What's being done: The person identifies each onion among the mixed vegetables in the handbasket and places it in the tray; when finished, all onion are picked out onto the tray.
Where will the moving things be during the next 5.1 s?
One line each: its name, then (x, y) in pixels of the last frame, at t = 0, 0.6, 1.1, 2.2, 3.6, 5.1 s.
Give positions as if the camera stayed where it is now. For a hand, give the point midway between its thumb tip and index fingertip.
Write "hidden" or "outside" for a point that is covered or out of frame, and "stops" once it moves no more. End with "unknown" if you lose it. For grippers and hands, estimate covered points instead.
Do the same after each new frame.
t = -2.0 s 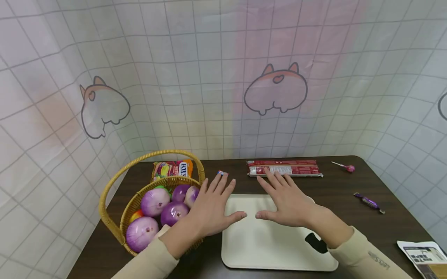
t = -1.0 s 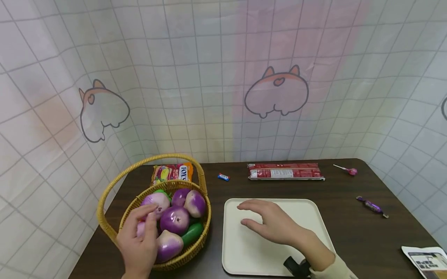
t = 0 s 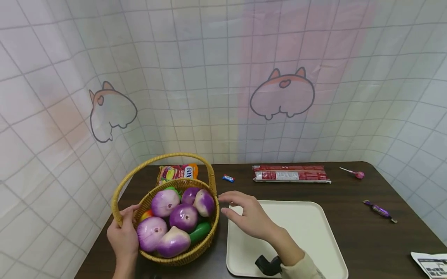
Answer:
purple and white onion: (174, 243) (174, 243) (174, 243) (178, 238) (197, 221) (250, 189)
left hand: (137, 203) (142, 213) stops
right hand: (219, 203) (201, 207) (188, 223) (179, 236) (196, 219) (246, 181)

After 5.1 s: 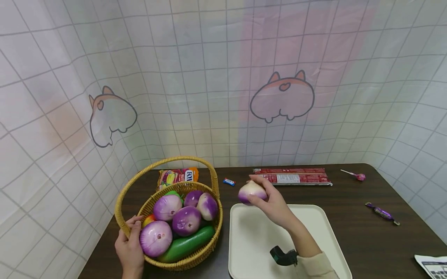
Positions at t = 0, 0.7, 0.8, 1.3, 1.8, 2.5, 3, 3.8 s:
purple and white onion: (252, 193) (256, 205) (255, 207) (250, 212) (247, 214) stops
right hand: (247, 185) (249, 201) (248, 203) (243, 208) (242, 209) (243, 209) (245, 204) (224, 204)

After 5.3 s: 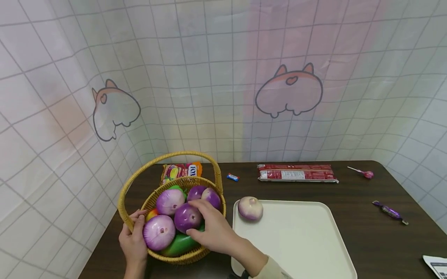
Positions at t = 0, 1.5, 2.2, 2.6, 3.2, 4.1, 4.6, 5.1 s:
purple and white onion: (188, 218) (191, 224) (216, 223) (237, 219) (268, 200) (299, 187) (303, 189) (302, 194)
right hand: (188, 213) (186, 221) (211, 220) (230, 214) (263, 190) (294, 178) (297, 178) (295, 188)

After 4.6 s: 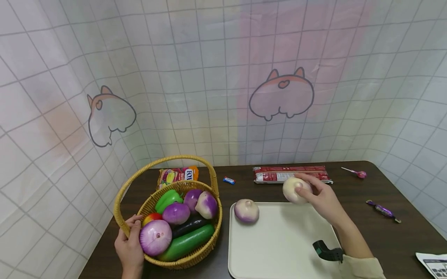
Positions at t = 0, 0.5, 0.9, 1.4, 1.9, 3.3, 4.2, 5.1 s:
purple and white onion: (297, 190) (297, 194) (290, 204) (282, 211) (280, 212) stops
right hand: (292, 179) (290, 189) (283, 198) (277, 205) (276, 206) (282, 195) (259, 196) (202, 216)

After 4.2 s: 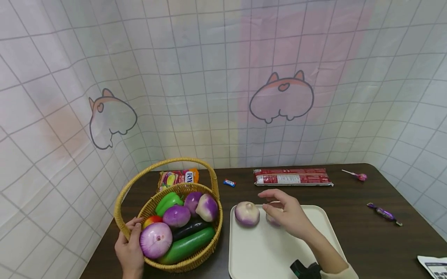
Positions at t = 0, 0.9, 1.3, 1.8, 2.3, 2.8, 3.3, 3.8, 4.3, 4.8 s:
purple onion: (156, 240) (156, 240) (156, 240) (156, 240) (156, 240) (155, 242) (154, 242) (166, 236) (186, 232) (202, 229)
right hand: (259, 198) (202, 219) (190, 221) (173, 227) (161, 232) (154, 236) (151, 237) (162, 232) (183, 227) (201, 225)

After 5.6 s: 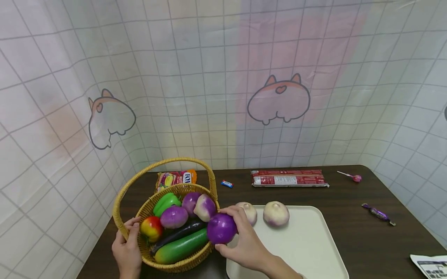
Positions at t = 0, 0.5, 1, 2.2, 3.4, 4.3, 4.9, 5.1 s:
purple onion: (221, 229) (228, 232) (255, 226) (311, 212) stops
right hand: (217, 225) (223, 227) (249, 222) (306, 206) (305, 213) (307, 211) (315, 207) (309, 205)

